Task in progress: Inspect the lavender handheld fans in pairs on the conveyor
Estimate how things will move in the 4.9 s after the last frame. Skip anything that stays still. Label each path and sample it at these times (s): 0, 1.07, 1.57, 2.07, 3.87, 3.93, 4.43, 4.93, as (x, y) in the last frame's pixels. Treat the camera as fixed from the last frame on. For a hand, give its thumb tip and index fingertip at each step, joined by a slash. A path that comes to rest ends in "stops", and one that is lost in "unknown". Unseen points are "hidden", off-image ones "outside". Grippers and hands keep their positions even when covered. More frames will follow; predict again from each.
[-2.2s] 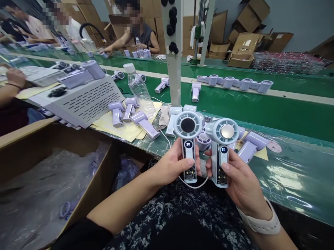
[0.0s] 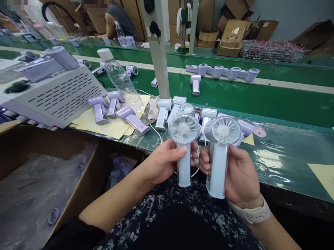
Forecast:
light blue handheld fan: (184, 146) (192, 151) (185, 156) (175, 163) hidden hidden (259, 128) (305, 116)
light blue handheld fan: (221, 153) (221, 156) (243, 164) (290, 181) (236, 151) (232, 149) (303, 129) (323, 111)
left hand: (188, 148)/(194, 144) (190, 149)/(187, 142) unknown
right hand: (225, 139)/(212, 152) (225, 143)/(216, 135) unknown

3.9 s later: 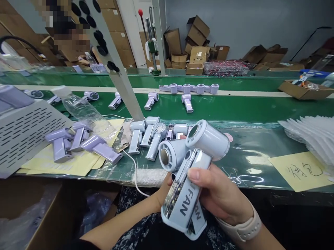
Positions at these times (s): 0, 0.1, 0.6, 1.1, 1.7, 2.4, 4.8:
light blue handheld fan: hidden hidden (203, 147) (247, 124) (248, 126) hidden hidden
light blue handheld fan: (194, 170) (192, 169) (229, 146) (256, 119) (255, 127) hidden hidden
light blue handheld fan: (156, 141) (156, 141) (156, 141) (156, 141) (124, 144) (102, 159) (125, 149)
lavender handheld fan: (187, 102) (187, 102) (187, 102) (187, 102) (174, 99) (112, 149) (167, 156)
white charging cable: (139, 190) (139, 190) (139, 190) (139, 190) (139, 190) (135, 222) (158, 200)
right hand: (183, 168)/(166, 152) (185, 165)/(166, 156) (210, 162)/(208, 142) (249, 111)/(259, 102) (181, 113)/(177, 111) (153, 183)/(156, 189) (160, 175)/(159, 161)

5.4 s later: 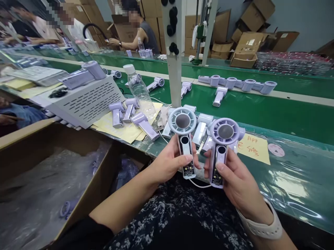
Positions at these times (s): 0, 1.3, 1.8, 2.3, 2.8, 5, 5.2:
light blue handheld fan: (184, 139) (187, 142) (186, 142) (190, 147) (191, 154) (166, 158) (201, 158)
lavender handheld fan: (222, 147) (221, 152) (220, 154) (222, 156) (226, 161) (299, 159) (258, 170)
left hand: (195, 158)/(193, 143) (193, 154)/(193, 149) (195, 152)/(193, 145) (189, 145)/(190, 143) (202, 164)/(200, 149) (175, 161)/(171, 114) (233, 193)/(219, 132)
right hand: (216, 160)/(210, 150) (219, 160)/(212, 154) (218, 157)/(209, 155) (229, 151)/(213, 152) (234, 154)/(221, 156) (255, 164)/(281, 127) (209, 186)/(226, 128)

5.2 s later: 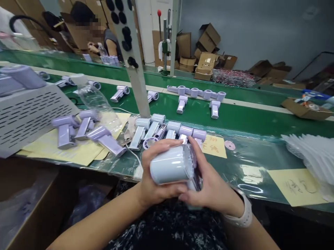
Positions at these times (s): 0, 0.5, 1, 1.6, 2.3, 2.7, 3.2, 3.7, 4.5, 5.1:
light blue handheld fan: (173, 167) (279, 149) (279, 149) (279, 149) hidden hidden hidden hidden hidden hidden
lavender handheld fan: (195, 174) (290, 147) (290, 147) (290, 147) hidden hidden hidden hidden hidden hidden
lavender handheld fan: (215, 108) (215, 108) (188, 97) (152, 142) (124, 151) (108, 155) (89, 154) (100, 159) (111, 157) (139, 138)
lavender handheld fan: (182, 104) (182, 104) (178, 99) (142, 153) (103, 160) (85, 166) (81, 167) (74, 175) (94, 171) (145, 165)
white charging cable: (136, 158) (136, 158) (136, 158) (136, 158) (132, 224) (126, 228) (129, 230) (132, 228) (142, 230) (165, 196)
left hand: (190, 198)/(172, 143) (122, 168)/(122, 155) (121, 182)/(128, 180) (131, 150)/(156, 154) (94, 149)/(139, 153) (78, 152)/(127, 155) (69, 168)/(128, 158) (56, 169)/(118, 167) (70, 174)/(129, 169) (147, 184)/(153, 158)
right hand: (175, 196)/(189, 135) (236, 125)/(237, 121) (179, 100)/(181, 98) (164, 184)/(164, 172) (162, 185)/(164, 196) (145, 189)/(147, 204) (147, 181)/(146, 199) (151, 185)/(154, 207) (158, 179)/(158, 197) (188, 163)/(186, 152)

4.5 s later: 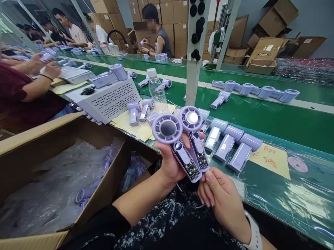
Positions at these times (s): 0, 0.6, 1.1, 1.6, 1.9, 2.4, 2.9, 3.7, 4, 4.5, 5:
lavender handheld fan: (195, 136) (218, 125) (267, 150) (243, 154) (246, 155) (238, 161) (241, 158) (247, 158) (248, 159) (252, 163) (248, 173)
lavender handheld fan: (176, 144) (214, 152) (213, 147) (208, 150) (210, 149) (209, 154) (209, 148) (208, 148) (210, 148) (210, 149) (227, 160)
white charging cable: (197, 207) (219, 188) stops
left hand: (158, 141)/(188, 151) (209, 170)/(207, 148) (213, 164)/(211, 146) (215, 163)/(208, 154) (216, 167)/(211, 153) (214, 168)/(210, 158) (210, 157)/(208, 149) (210, 168)/(208, 148) (213, 166)/(208, 151) (212, 167)/(207, 152) (211, 149)/(211, 149)
right hand: (207, 168)/(204, 185) (241, 164)/(236, 152) (258, 163)/(248, 155) (236, 163)/(226, 159) (242, 169)/(231, 162) (237, 166)/(224, 169) (244, 165)/(229, 162) (244, 171)/(232, 165) (249, 169)/(236, 161) (256, 167)/(245, 160) (254, 171)/(239, 164)

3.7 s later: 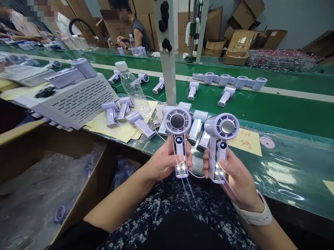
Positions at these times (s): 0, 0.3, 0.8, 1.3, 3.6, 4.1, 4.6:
lavender handheld fan: (221, 144) (222, 144) (227, 148) (223, 157) hidden (237, 191) (216, 149)
lavender handheld fan: (179, 139) (182, 139) (183, 140) (194, 149) (183, 150) (200, 180) (219, 175)
left hand: (187, 159)/(187, 140) (191, 156)/(187, 143) (192, 157)/(187, 144) (186, 140)/(190, 140) (201, 186)/(189, 133) (202, 171)/(214, 155) (227, 189)/(212, 147)
right hand: (218, 156)/(209, 152) (223, 153)/(213, 148) (229, 150)/(221, 146) (227, 154)/(215, 151) unknown

